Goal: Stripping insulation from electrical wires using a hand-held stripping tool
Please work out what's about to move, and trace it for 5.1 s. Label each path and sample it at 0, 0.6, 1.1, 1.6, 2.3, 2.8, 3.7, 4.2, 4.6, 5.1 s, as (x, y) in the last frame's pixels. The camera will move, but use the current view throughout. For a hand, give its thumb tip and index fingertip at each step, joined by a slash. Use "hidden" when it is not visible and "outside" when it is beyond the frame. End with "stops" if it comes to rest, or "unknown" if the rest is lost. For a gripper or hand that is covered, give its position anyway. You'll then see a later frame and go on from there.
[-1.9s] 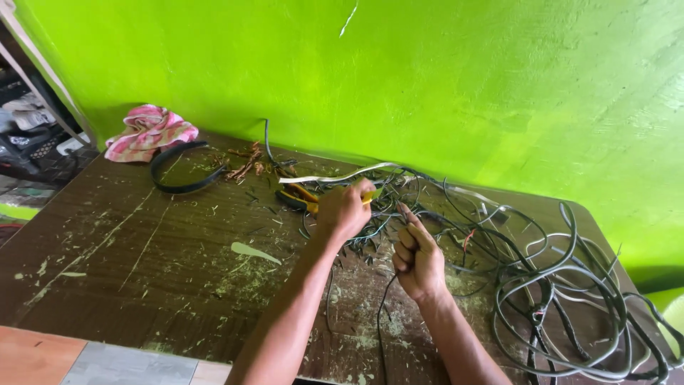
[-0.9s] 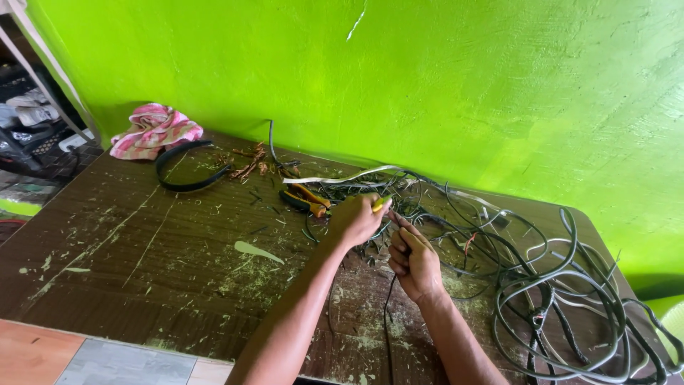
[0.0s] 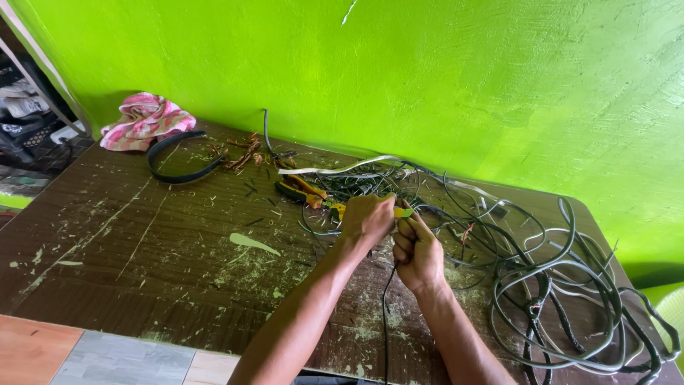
yellow utility knife: (398, 212) (394, 208) (374, 192) (396, 210) (368, 191) (394, 209) (400, 216) stops
left hand: (387, 197)/(384, 217) (382, 197)/(382, 214) (366, 196)/(367, 200) (385, 201)/(385, 216) (358, 194)/(359, 202) (383, 204)/(388, 211) (389, 202)/(388, 223) (389, 200)/(386, 216) (388, 200)/(385, 217) (392, 206)/(392, 217)

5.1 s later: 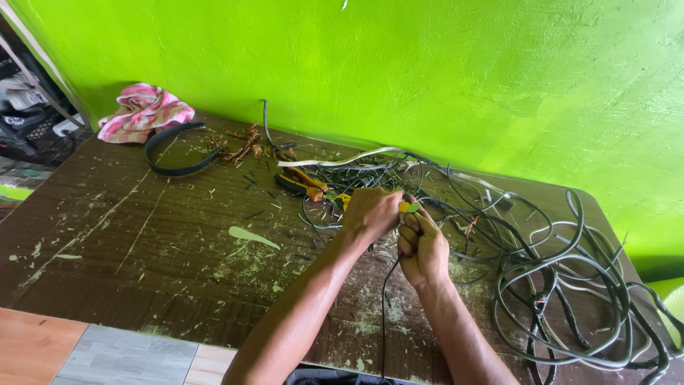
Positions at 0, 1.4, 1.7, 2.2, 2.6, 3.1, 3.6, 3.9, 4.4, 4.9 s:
yellow utility knife: (404, 206) (401, 204) (401, 202) (381, 185) (393, 195) (398, 201) (398, 201) (400, 201) (396, 201) (382, 185)
left hand: (394, 198)/(393, 210) (388, 189)/(391, 210) (391, 193)/(385, 209) (373, 191)/(370, 195) (381, 193)/(389, 196) (382, 192)/(387, 207) (385, 192)/(385, 211) (385, 194)/(383, 211) (382, 190)/(383, 207) (393, 183)/(389, 198)

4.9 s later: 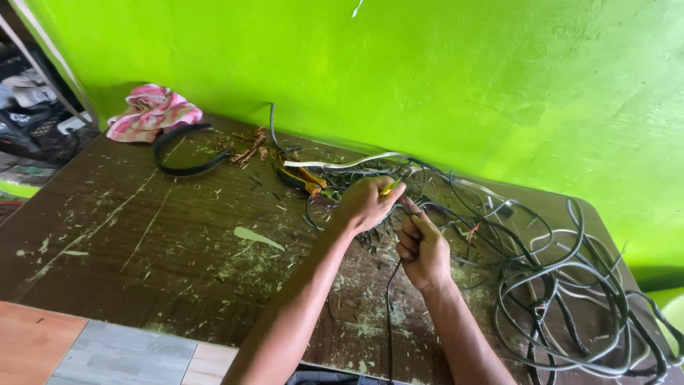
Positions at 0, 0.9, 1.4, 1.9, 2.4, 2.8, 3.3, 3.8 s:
yellow utility knife: (387, 189) (407, 213) (406, 208) (404, 205) (398, 196) (390, 195) (400, 204) (401, 203)
left hand: (398, 188)/(393, 203) (393, 208)/(393, 218) (388, 183)/(396, 186) (392, 192)/(392, 206) (390, 193)/(384, 203) (380, 192)/(383, 197) (388, 199)/(392, 203) (389, 191)/(389, 205)

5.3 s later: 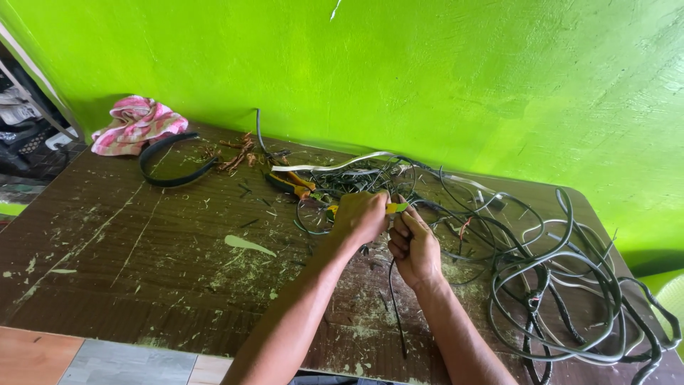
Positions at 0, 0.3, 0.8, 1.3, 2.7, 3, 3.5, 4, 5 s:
yellow utility knife: (391, 207) (394, 210) (394, 207) (394, 205) (388, 203) (362, 188) (366, 185) (381, 201) (394, 208)
left hand: (382, 207)/(380, 214) (382, 199)/(383, 213) (381, 195)/(382, 209) (379, 195)/(382, 205) (373, 194)/(379, 200) (356, 188)/(358, 187) (376, 186)/(369, 195) (381, 206)/(380, 207) (387, 191)/(383, 211)

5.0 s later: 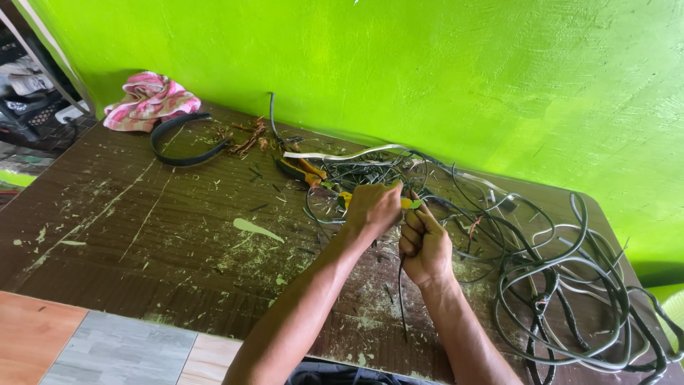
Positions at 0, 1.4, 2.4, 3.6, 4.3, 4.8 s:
yellow utility knife: (405, 203) (397, 197) (401, 199) (386, 189) (396, 205) (403, 204)
left hand: (399, 186)/(393, 205) (386, 192)/(390, 198) (385, 187)/(389, 195) (395, 191)/(390, 196) (388, 203)/(390, 204) (391, 192)/(389, 206)

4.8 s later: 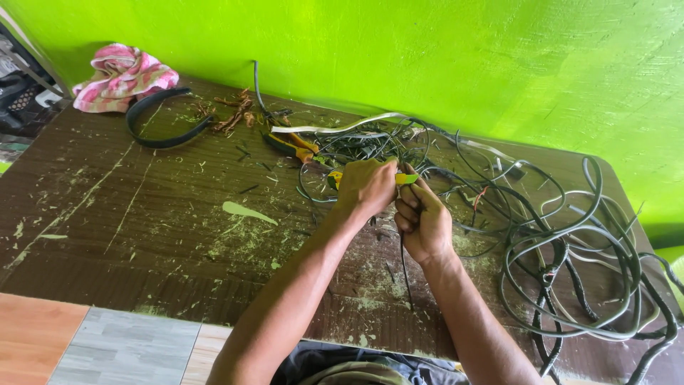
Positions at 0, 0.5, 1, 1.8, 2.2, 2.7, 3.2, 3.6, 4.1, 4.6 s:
yellow utility knife: (401, 179) (402, 176) (398, 174) (384, 166) (391, 174) (393, 174) (394, 171) (359, 150) (372, 150) (396, 180)
left hand: (388, 166)/(386, 181) (397, 164)/(387, 179) (397, 168)/(388, 172) (377, 169)/(382, 168) (379, 166)/(385, 175) (374, 153)/(384, 170) (374, 161)/(385, 173) (349, 153)/(357, 152) (385, 147)/(380, 159) (382, 180)/(386, 184)
right hand: (415, 190)/(407, 169) (415, 189)/(407, 165) (416, 191)/(410, 170) (414, 190)/(407, 166) (409, 193)/(402, 169) (407, 194)/(401, 168) (412, 190)/(410, 173) (427, 187)/(420, 161) (401, 192)/(390, 167) (408, 190)/(401, 169)

